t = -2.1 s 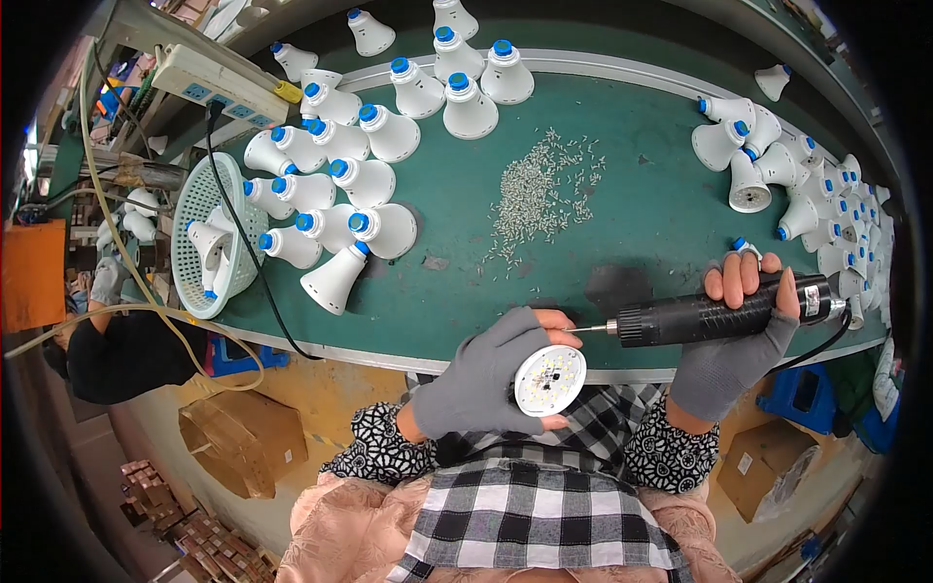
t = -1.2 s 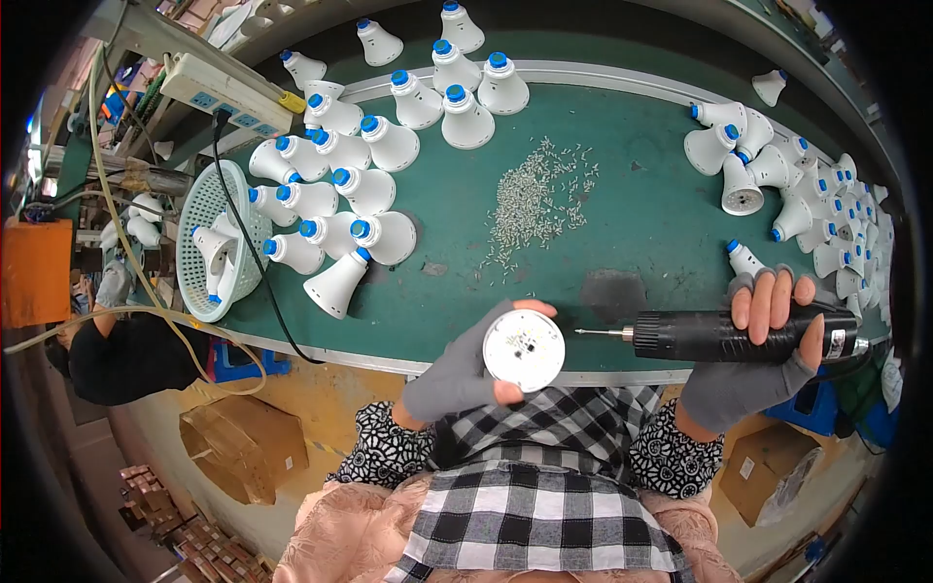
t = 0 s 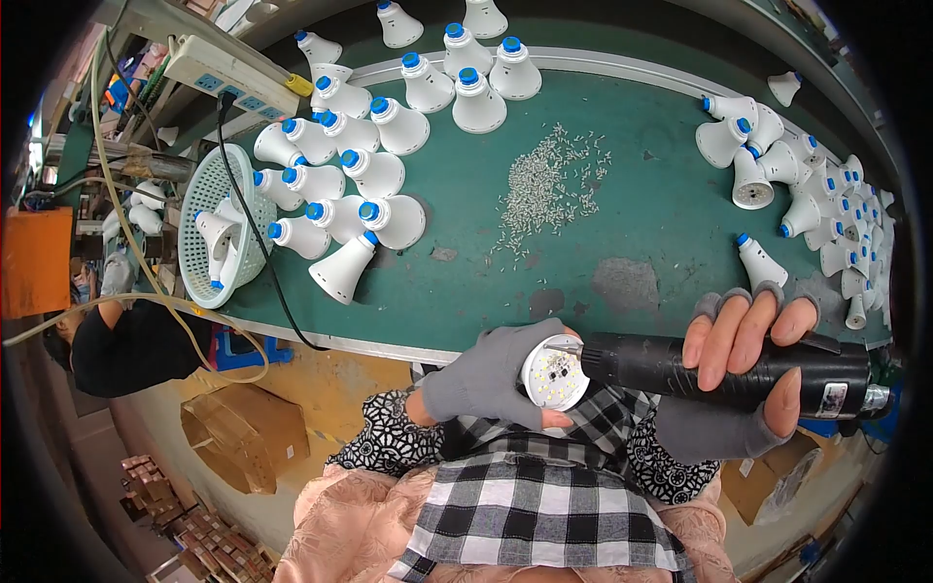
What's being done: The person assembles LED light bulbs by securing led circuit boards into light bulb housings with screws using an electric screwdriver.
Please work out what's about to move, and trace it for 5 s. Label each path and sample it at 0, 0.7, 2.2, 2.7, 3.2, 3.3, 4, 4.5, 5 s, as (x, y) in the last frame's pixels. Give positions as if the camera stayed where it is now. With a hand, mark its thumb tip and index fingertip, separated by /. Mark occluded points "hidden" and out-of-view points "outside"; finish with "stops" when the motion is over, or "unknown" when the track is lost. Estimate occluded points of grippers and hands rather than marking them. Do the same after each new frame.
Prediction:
black electric screwdriver: (722, 372) (732, 372) (665, 324) (663, 323) (665, 324) (666, 325) (752, 341) (788, 320) (808, 313)
white LED bulb with blue cap: (555, 373) (562, 379) (588, 307) (588, 309) (588, 312) (590, 312) (745, 237) stops
left hand: (568, 428)/(571, 348) (574, 433)/(576, 353) (596, 331)/(579, 262) (597, 335)/(586, 264) (598, 338)/(587, 266) (606, 337)/(593, 264) (750, 204)/(738, 148) (773, 125)/(769, 122) (819, 107)/(805, 77)
right hand: (797, 377)/(784, 329) (777, 386)/(773, 335) (630, 314)/(641, 292) (629, 317)/(639, 298) (630, 318)/(639, 298) (632, 317)/(640, 294) (765, 315)/(755, 295) (803, 297)/(794, 281) (814, 304)/(809, 282)

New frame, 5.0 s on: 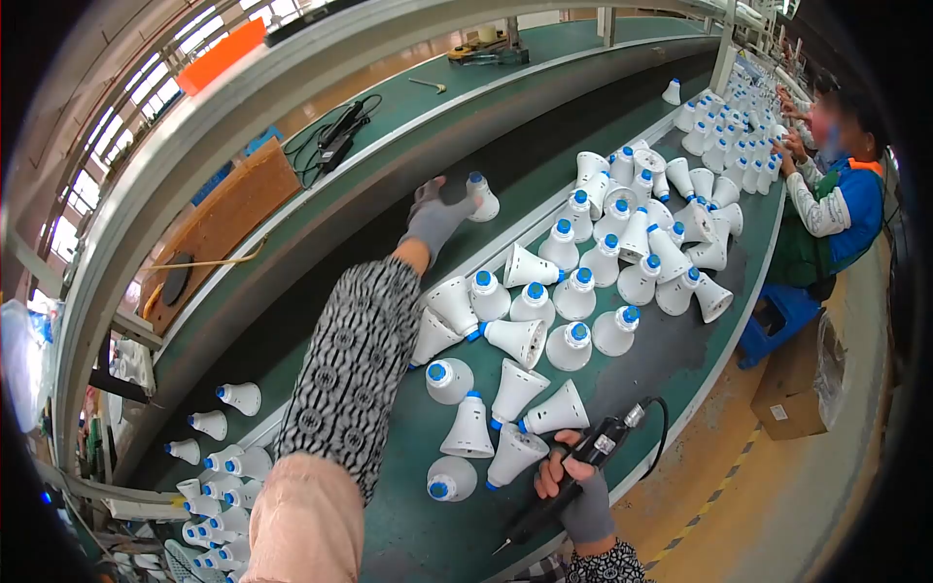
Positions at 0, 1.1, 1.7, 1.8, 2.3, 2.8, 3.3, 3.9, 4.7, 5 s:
black electric screwdriver: (571, 475) (561, 487) outside outside outside outside outside outside (402, 571) (411, 581)
left hand: (473, 204)/(445, 184) (257, 392)/(253, 369) (308, 574)/(262, 520) outside/(295, 552) outside outside outside outside outside outside
right hand: (572, 462)/(561, 435) (571, 456)/(560, 436) outside/(498, 551) outside/(438, 576) outside outside outside outside/(371, 571) (400, 562)/(398, 554) (409, 568)/(406, 561)

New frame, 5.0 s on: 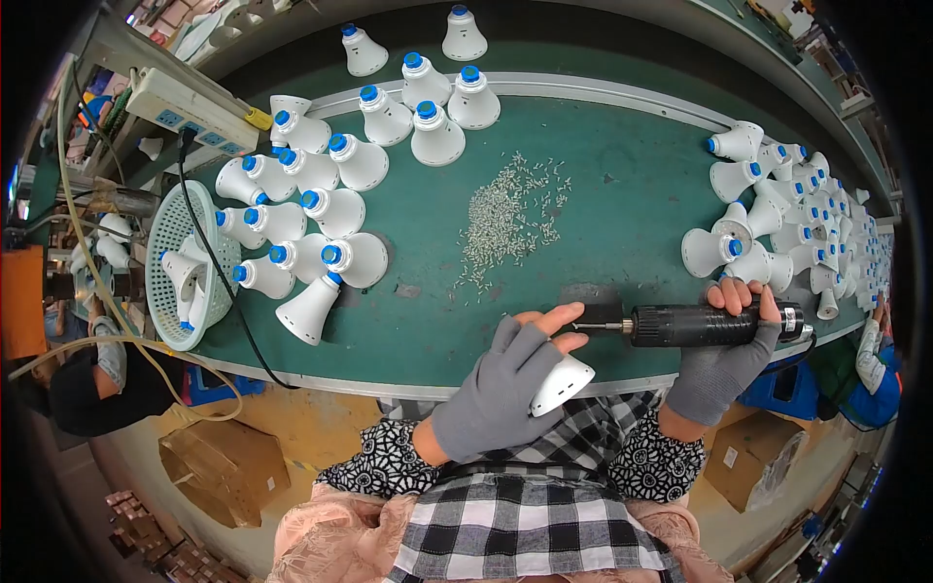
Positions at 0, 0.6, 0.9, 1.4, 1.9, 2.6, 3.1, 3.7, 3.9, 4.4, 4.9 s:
black electric screwdriver: (711, 325) (714, 341) (714, 341) (717, 343) (718, 346) (729, 364) (711, 438) (704, 440) (702, 438) (704, 439) (628, 352)
white LED bulb with blue cap: (558, 382) (559, 392) (560, 391) (562, 389) (564, 388) (552, 382) (552, 364) stops
left hand: (557, 395)/(586, 338) (556, 404)/(583, 344) (555, 405)/(584, 344) (555, 404)/(585, 340) (561, 402)/(586, 337) (567, 403)/(572, 344) (571, 384)/(560, 337) (573, 386)/(561, 342) (572, 386)/(561, 342) (571, 384)/(559, 336) (542, 351)/(562, 333)
right hand: (769, 296)/(760, 289) (776, 313)/(768, 301) (776, 315)/(768, 302) (778, 319)/(769, 305) (781, 322)/(773, 313) (796, 359)/(792, 332) (758, 464)/(774, 431) (737, 470)/(761, 434) (730, 467)/(757, 438) (726, 466)/(755, 433) (595, 362)/(601, 306)

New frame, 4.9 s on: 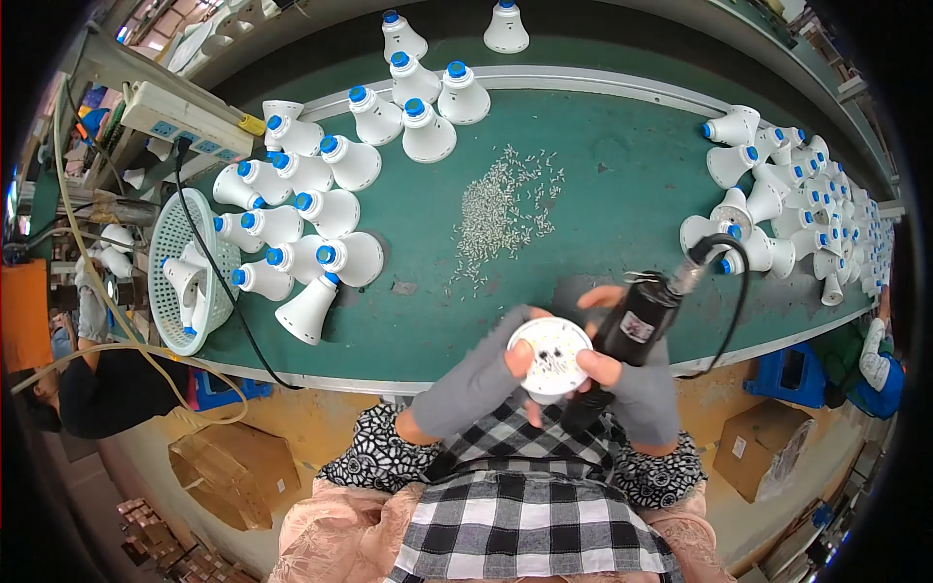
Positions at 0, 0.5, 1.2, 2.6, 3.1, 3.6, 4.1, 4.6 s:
black electric screwdriver: (624, 343) (702, 347) (711, 326) (717, 347) (729, 372) (732, 397) (731, 392) (725, 410)
white LED bulb with blue cap: (550, 357) (497, 312) (544, 364) (557, 392) (562, 390) (561, 363) stops
left hand: (533, 343)/(557, 325) (513, 328)/(529, 292) (557, 383)/(570, 335) (559, 405)/(589, 360) (565, 400)/(593, 357) (578, 379)/(573, 337) stops
right hand: (589, 354)/(596, 296) (741, 329)/(738, 313) (771, 303)/(763, 294) (781, 321)/(773, 305) (786, 384)/(790, 348) (792, 402)/(797, 371) (784, 383)/(788, 360) (772, 414)/(785, 383)

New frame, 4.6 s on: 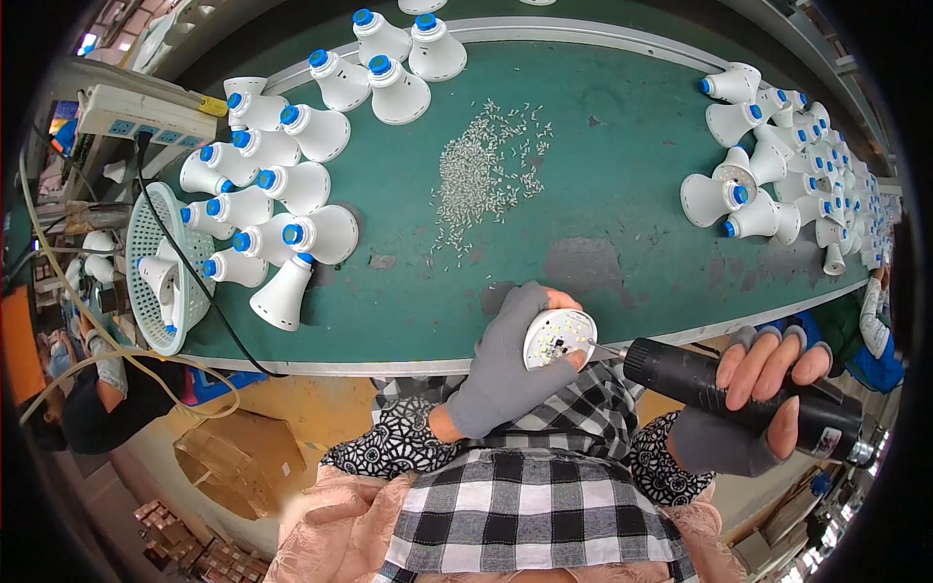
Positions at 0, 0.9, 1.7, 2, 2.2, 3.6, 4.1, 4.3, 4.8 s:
black electric screwdriver: (741, 396) (748, 410) (755, 408) (756, 406) (756, 405) (725, 443) (716, 444) stops
white LED bulb with blue cap: (560, 341) (574, 390) (574, 382) (573, 383) (573, 383) (553, 344) (561, 350) stops
left hand: (579, 355)/(570, 313) (571, 391)/(602, 347) (572, 395)/(608, 336) (566, 397)/(608, 335) (566, 397)/(609, 337) (570, 334)/(568, 314) (578, 340)/(573, 315) stops
right hand: (791, 406)/(804, 370) (799, 436)/(818, 397) (805, 430)/(825, 393) (808, 424)/(824, 387) (808, 425)/(823, 390) (776, 493)/(798, 451) (752, 498)/(783, 457) (751, 487)/(781, 449) (726, 498)/(765, 458)

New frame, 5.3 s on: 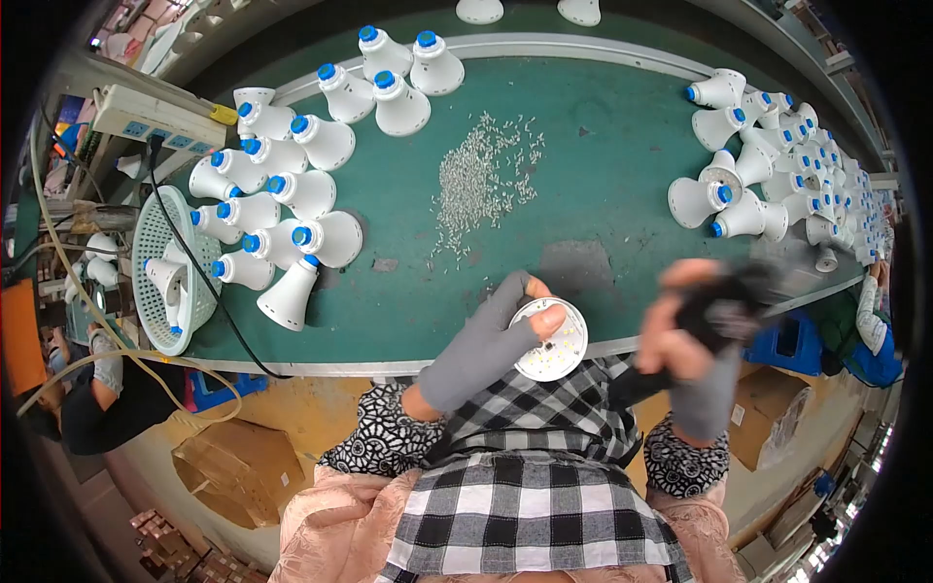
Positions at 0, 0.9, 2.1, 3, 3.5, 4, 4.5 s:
black electric screwdriver: (697, 335) (650, 248) (671, 266) (681, 281) (695, 301) (729, 377) (711, 388)
white LED bulb with blue cap: (547, 340) (468, 339) (497, 336) (503, 342) (510, 347) (538, 324) (545, 324)
left hand: (554, 309)/(558, 311) (493, 347)/(496, 319) (511, 346)/(520, 297) (510, 352)/(527, 300) (523, 356)/(539, 311) (563, 330)/(552, 294) (568, 330)/(554, 296)
right hand: (664, 344)/(680, 282) (708, 220)/(712, 196) (746, 230)/(736, 217) (760, 253)/(751, 230) (767, 309)/(765, 254) (792, 399)/(800, 361) (753, 425)/(777, 382)

